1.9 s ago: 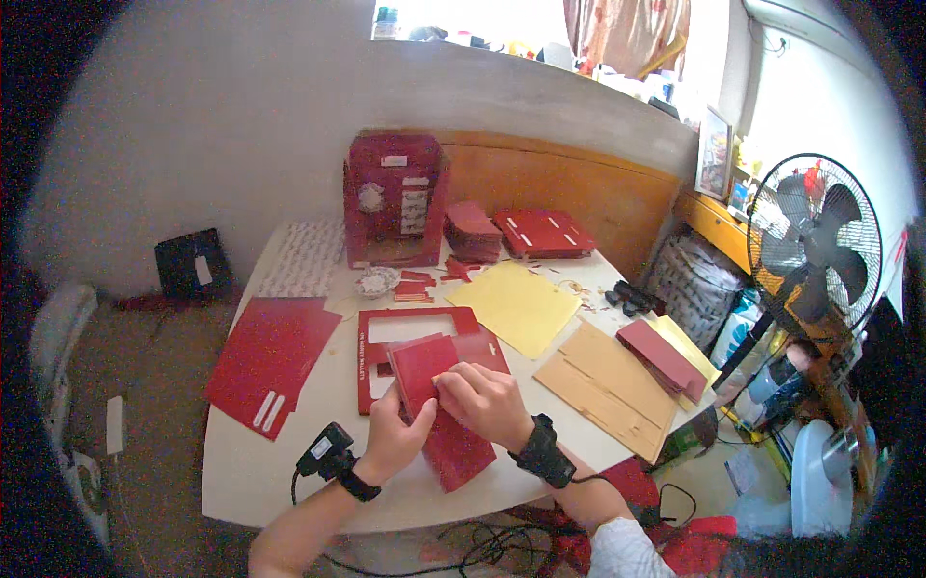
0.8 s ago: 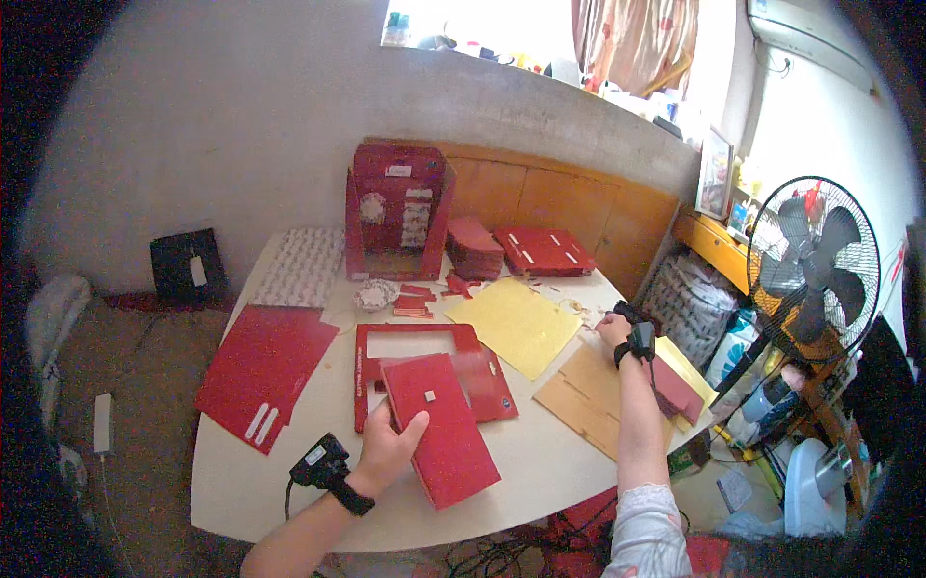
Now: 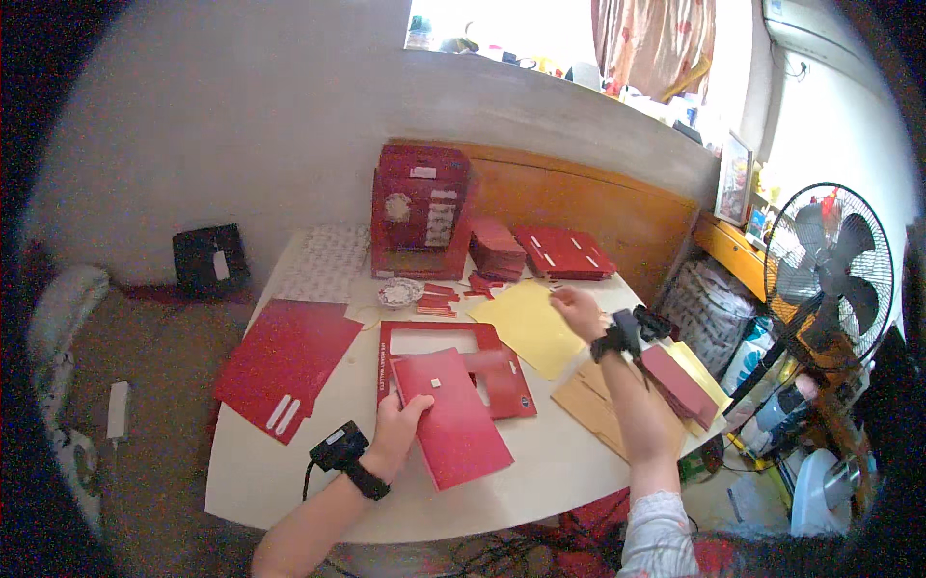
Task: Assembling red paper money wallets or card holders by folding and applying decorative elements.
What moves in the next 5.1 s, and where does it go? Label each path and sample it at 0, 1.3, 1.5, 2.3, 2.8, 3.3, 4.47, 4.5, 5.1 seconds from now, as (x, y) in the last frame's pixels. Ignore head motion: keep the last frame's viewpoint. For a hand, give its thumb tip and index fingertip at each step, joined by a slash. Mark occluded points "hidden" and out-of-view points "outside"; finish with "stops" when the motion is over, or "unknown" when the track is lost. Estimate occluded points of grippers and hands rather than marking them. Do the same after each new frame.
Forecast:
stack of red paper money wallets: (450, 416) (418, 388) (422, 386) (441, 411) (436, 418) stops
round floral paper ornament: (399, 290) (399, 290) (435, 285) (458, 377) (460, 386) (456, 387) (442, 401) stops
left hand: (427, 396)/(432, 389) (390, 371)/(397, 365) (395, 371)/(402, 367) (424, 391)/(423, 375) (418, 393)/(419, 380) (418, 397)/(418, 383) (408, 391)/(425, 385) stops
right hand: (551, 301)/(553, 296) (431, 279)/(427, 274) (464, 292)/(461, 280) (472, 391)/(479, 359) (477, 380)/(472, 358) (473, 389)/(471, 379) (464, 397)/(462, 397) stops

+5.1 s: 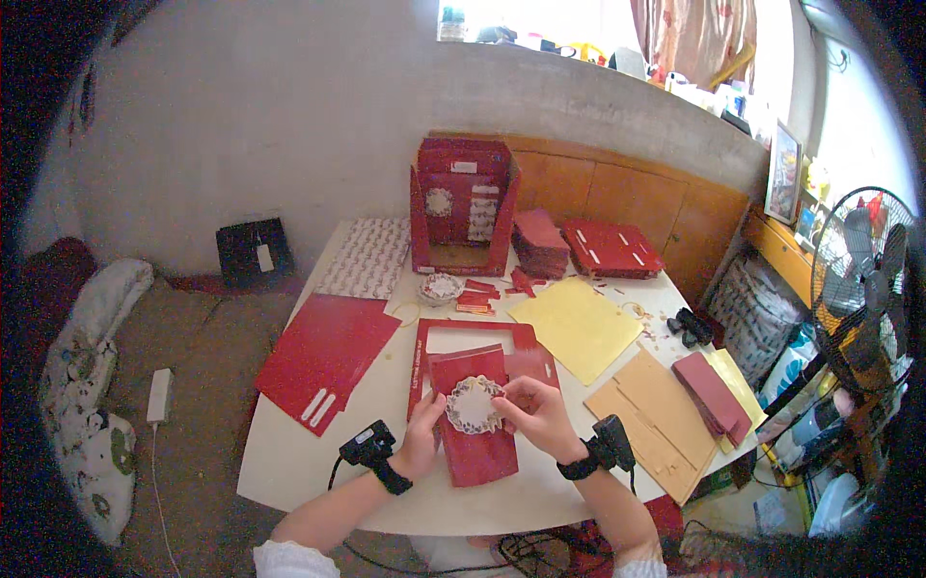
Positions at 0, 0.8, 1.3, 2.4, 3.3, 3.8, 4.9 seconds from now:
stack of red paper money wallets: (473, 420) (471, 429) (462, 424) (479, 437) (484, 441) (488, 440) (489, 435)
left hand: (441, 393)/(463, 380) (469, 406)/(463, 382) (458, 398)/(457, 380) (472, 414)/(478, 395) unknown
right hand: (497, 401)/(501, 399) (490, 404)/(500, 403) (476, 420)/(482, 397) (491, 419)/(483, 401) (493, 419)/(489, 407) (497, 410)/(498, 404) (657, 324)/(660, 324)

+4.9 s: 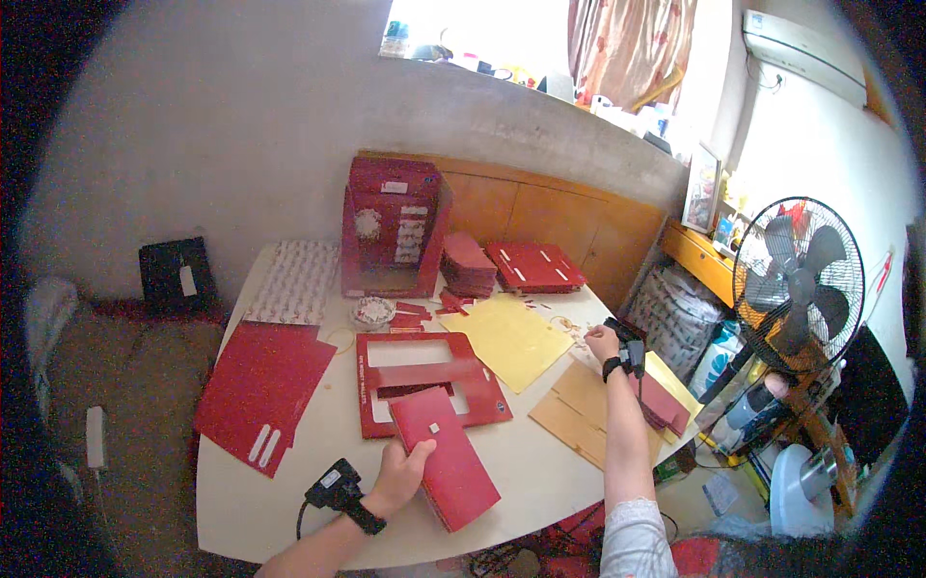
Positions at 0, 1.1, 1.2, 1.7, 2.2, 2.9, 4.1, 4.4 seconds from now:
stack of red paper money wallets: (444, 457) (443, 456) (445, 456) (446, 457) (438, 450) (423, 433) stops
round floral paper ornament: (373, 309) (373, 309) (373, 309) (373, 309) (373, 309) (373, 309) (485, 385) (477, 405)
left hand: (428, 440)/(435, 434) (430, 439)/(437, 431) (430, 440)/(437, 431) (431, 440)/(437, 434) (419, 431)/(425, 430) (399, 417)/(404, 412) (394, 410)/(402, 403) (392, 413)/(398, 405)
right hand: (586, 335)/(588, 334) (586, 340)/(586, 343) (586, 342)/(583, 343) (586, 328)/(580, 343) (454, 314)/(457, 303) (395, 326)/(390, 319) (516, 367)/(487, 365) (475, 418)/(479, 381)

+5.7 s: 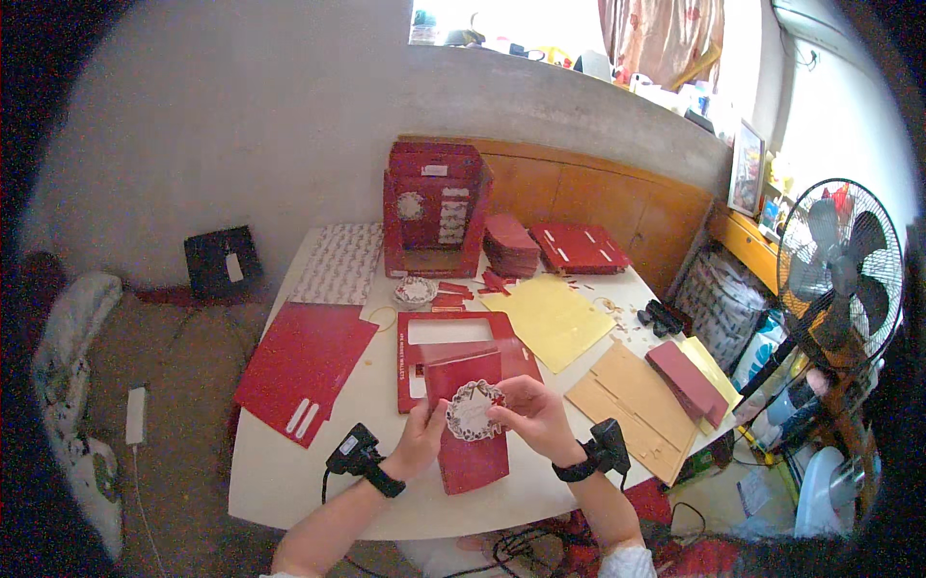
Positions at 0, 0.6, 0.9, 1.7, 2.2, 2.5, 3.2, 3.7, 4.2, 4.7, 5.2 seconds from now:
stack of red paper money wallets: (467, 428) (463, 429) (465, 429) (459, 428) (463, 423) (464, 420) (498, 427) (538, 365) (570, 323) (561, 332) (546, 363)
round floral paper ornament: (475, 410) (469, 414) (471, 413) (460, 419) (465, 421) (465, 421) (508, 435) (564, 370) (588, 337) (580, 341) (565, 366)
red windowed packaging sleeve: (466, 354) (466, 354) (466, 354) (466, 354) (466, 354) (466, 354) (466, 354) (466, 354) (465, 366) (440, 378) (428, 385)
left hand: (449, 406)/(460, 389) (433, 398)/(449, 379) (438, 403)/(450, 383) (462, 414)/(459, 397) (470, 424)/(465, 399) (472, 425)/(468, 394) (490, 443)/(496, 416) (488, 369)/(488, 348) (463, 373)/(462, 345) (423, 390)/(431, 359) (414, 396)/(424, 365)
right hand: (491, 411)/(494, 392) (486, 416)/(493, 398) (486, 415)/(493, 398) (473, 429)/(478, 392) (472, 428)/(479, 386) (473, 426)/(482, 383) (517, 435)/(516, 410) (568, 366)/(574, 344) (590, 340)/(599, 328) (590, 342)/(590, 331) (578, 361)/(573, 348)

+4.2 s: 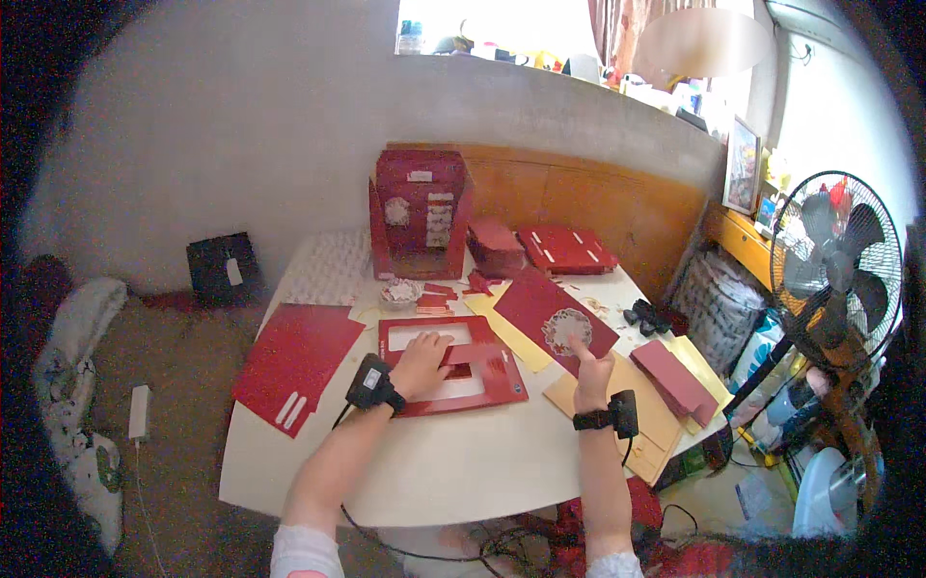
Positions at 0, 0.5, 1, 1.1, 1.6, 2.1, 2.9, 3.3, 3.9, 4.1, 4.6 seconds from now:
stack of red paper money wallets: (553, 319) (543, 328) (528, 359) (528, 364) (529, 378) (531, 372) (524, 366) (540, 361) stops
round floral paper ornament: (567, 332) (559, 337) (546, 361) (548, 364) (548, 373) (549, 370) (542, 368) (555, 365) stops
red windowed packaging sleeve: (451, 361) (423, 371) (411, 378) (409, 382) (406, 375) (409, 383) (406, 375) stops
left hand: (450, 368)/(448, 341) (408, 383)/(415, 353) (397, 388)/(406, 358) (399, 388)/(407, 362) (401, 381)/(406, 369) (423, 393)/(424, 387) (417, 391)/(422, 384) (426, 402)/(429, 390) stops
right hand: (572, 337)/(583, 325) (571, 338)/(573, 328) (559, 356)/(555, 344) (560, 361)/(557, 346) (558, 369)/(556, 349) (558, 367)/(559, 343) (551, 368)/(556, 344) (562, 364)/(569, 341) (560, 364)/(563, 342) stops

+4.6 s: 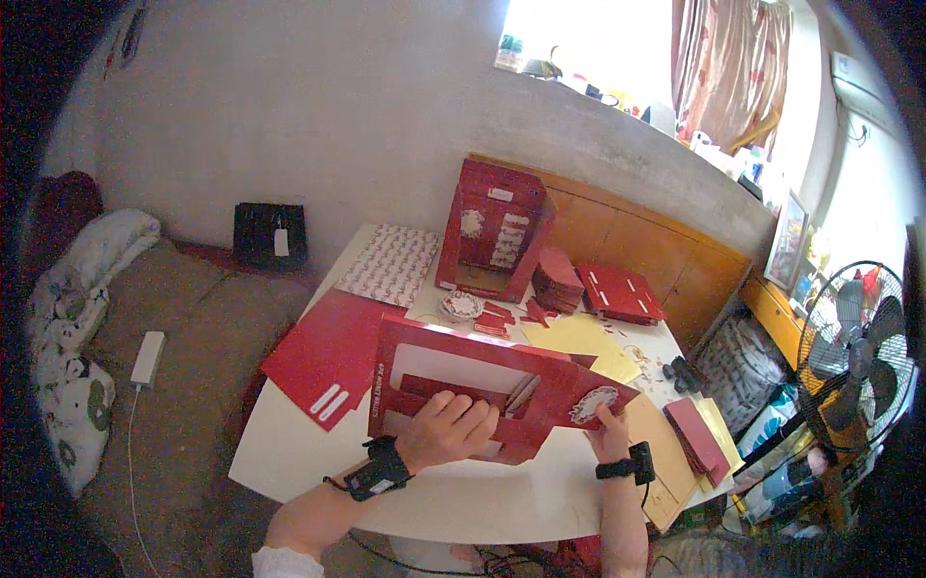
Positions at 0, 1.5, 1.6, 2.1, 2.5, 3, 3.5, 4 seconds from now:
stack of red paper money wallets: (582, 399) (568, 398) (571, 396) (572, 398) (574, 406) (575, 406) (557, 400) (557, 391)
round floral paper ornament: (593, 405) (582, 406) (585, 404) (585, 404) (589, 413) (589, 412) (573, 409) (577, 401)
left hand: (481, 424)/(489, 411) (471, 410)/(475, 400) (473, 411)/(478, 401) (471, 413)/(475, 405) (470, 419)/(477, 410) (473, 416)/(477, 410) (473, 415)/(484, 401) (470, 409)/(452, 339)
right hand: (597, 406)/(603, 387) (591, 408)/(597, 386) (593, 406)/(600, 385) (591, 410)/(599, 388) (593, 415)/(601, 394) (595, 413)/(603, 394) (578, 411)/(583, 394) (585, 406)/(590, 391)

